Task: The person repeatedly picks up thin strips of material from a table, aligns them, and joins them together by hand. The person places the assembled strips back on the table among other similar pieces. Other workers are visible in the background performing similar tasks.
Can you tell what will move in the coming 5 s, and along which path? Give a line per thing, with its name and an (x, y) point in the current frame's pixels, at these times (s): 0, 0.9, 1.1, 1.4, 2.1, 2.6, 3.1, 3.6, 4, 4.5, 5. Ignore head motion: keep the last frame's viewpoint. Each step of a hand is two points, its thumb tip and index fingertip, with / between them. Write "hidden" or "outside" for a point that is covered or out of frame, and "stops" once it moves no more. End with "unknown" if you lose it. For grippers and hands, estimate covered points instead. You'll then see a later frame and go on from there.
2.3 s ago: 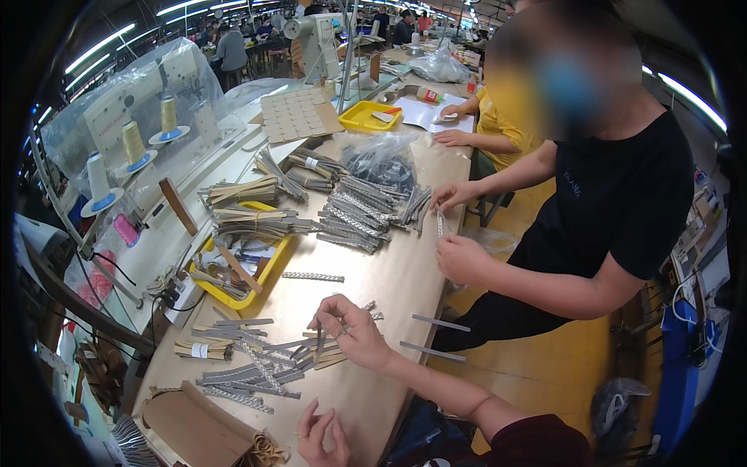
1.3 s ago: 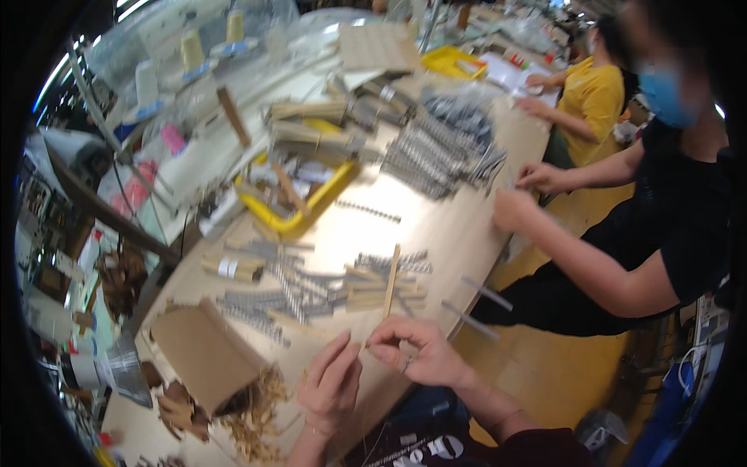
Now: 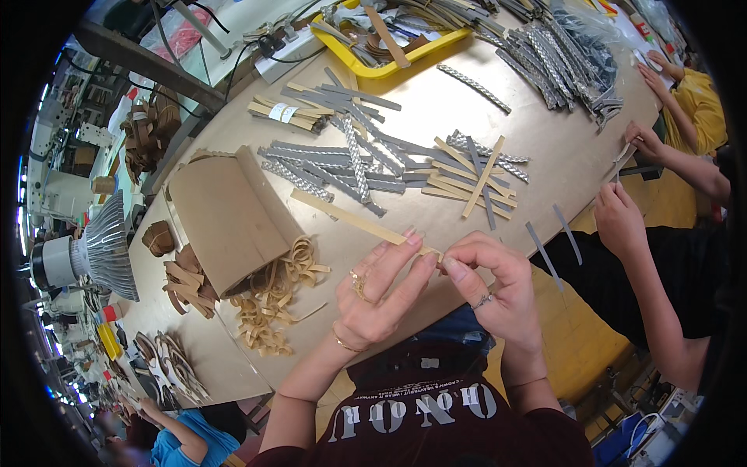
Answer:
gray adhesive strip: (362, 223) (361, 239) (411, 246) (419, 287) (620, 294) (597, 283) (572, 273) (547, 262) stops
curled tan backing paper: hidden (433, 262) (433, 273) (401, 273) (307, 244) (311, 259) (309, 252) (315, 282) stops
left hand: (415, 272)/(428, 252) (419, 276)/(429, 259) (424, 285)/(425, 267) (384, 265)/(404, 270) (300, 251)/(316, 249) (376, 274)/(369, 274) (348, 275)/(339, 274) (373, 298)/(365, 288) (438, 282)/(434, 245) stops
right hand: (448, 267)/(444, 263) (446, 272)/(446, 270) (442, 284)/(445, 279) (429, 303)/(425, 266) (618, 278)/(617, 274) (528, 163)/(531, 153) (528, 158)/(535, 147) (591, 191)/(598, 182) (516, 199)/(524, 189) (482, 193)/(494, 181) (462, 170)/(466, 163)

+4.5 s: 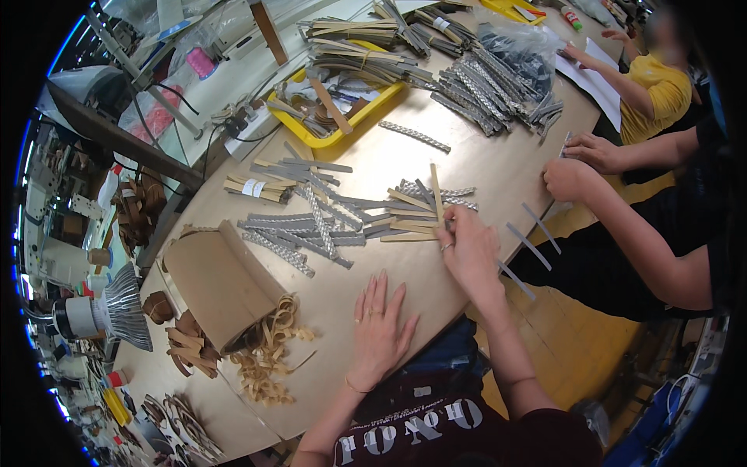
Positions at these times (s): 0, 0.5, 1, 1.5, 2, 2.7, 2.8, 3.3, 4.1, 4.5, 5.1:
gray adhesive strip: hidden hidden hidden (395, 208) (372, 199) (316, 245) (322, 253) (330, 262) (392, 231) (346, 298) (376, 264)
curled tan backing paper: hidden hidden hidden hidden hidden hidden hidden (384, 293) (333, 320) (313, 329) (313, 333)
left hand: (413, 317)/(402, 286) (415, 317)/(404, 285) (413, 313)/(407, 288) (389, 197)/(384, 196) (362, 198)/(363, 199) (351, 282)/(352, 270) (357, 291)/(360, 275) (367, 298)/(368, 282) (203, 369)/(197, 353) (321, 345)/(307, 329) (376, 298)/(375, 289)
right hand: (438, 230)/(447, 216) (417, 213)/(420, 206) (416, 193)/(418, 191) (398, 202)/(402, 200) (382, 213)/(383, 209) (397, 261)/(394, 250) (393, 288)/(386, 280) (385, 295)/(382, 289) (446, 254)/(441, 252) (398, 313)/(395, 305) (415, 294)/(422, 261)

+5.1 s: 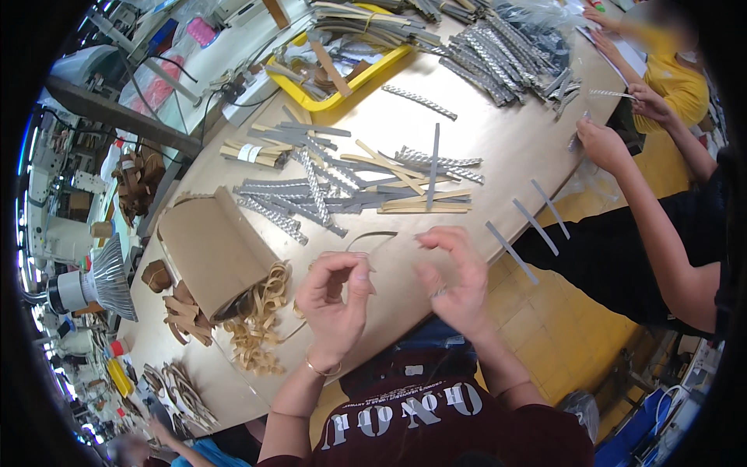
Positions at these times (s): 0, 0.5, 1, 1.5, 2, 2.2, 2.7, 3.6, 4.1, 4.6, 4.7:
gray adhesive strip: (368, 235) (360, 269) (417, 245) (471, 222) (461, 240) (442, 254) (398, 286) stops
silver braided strip: (420, 100) (420, 100) (420, 100) (422, 104) (416, 276) (402, 285) (377, 280) (379, 277) (387, 279) stops
left hand: (366, 271)/(365, 262) (367, 312)/(369, 304) (398, 246)/(400, 235) (398, 103)/(398, 91) (391, 270)/(393, 260) (383, 284)/(379, 265) (383, 311)/(375, 288) (376, 308)/(366, 283) stops
right hand: (408, 268)/(418, 234) (377, 256)/(360, 233) (418, 257)/(416, 228) (482, 227)/(482, 223) (469, 249)/(459, 238) (443, 270)/(436, 255) (399, 288)/(404, 289) (386, 283)/(391, 285) (399, 287)/(413, 292) (407, 289)/(420, 296) (407, 288)/(420, 296)

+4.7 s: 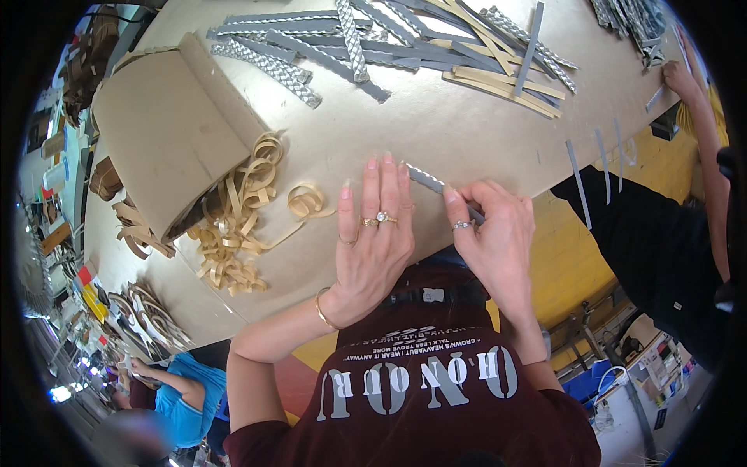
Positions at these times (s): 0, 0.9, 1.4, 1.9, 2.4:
silver braided strip: (428, 175) (452, 188) (448, 185) (456, 190) (457, 190)
left hand: (394, 207)/(394, 167) (428, 238)/(430, 181) (429, 239)/(451, 195) (432, 240)/(458, 195) (425, 229)/(466, 199)
right hand: (450, 192)/(462, 204) (477, 211)/(485, 223) (474, 208)/(483, 220) (487, 222)/(490, 226) (482, 223)/(487, 231)

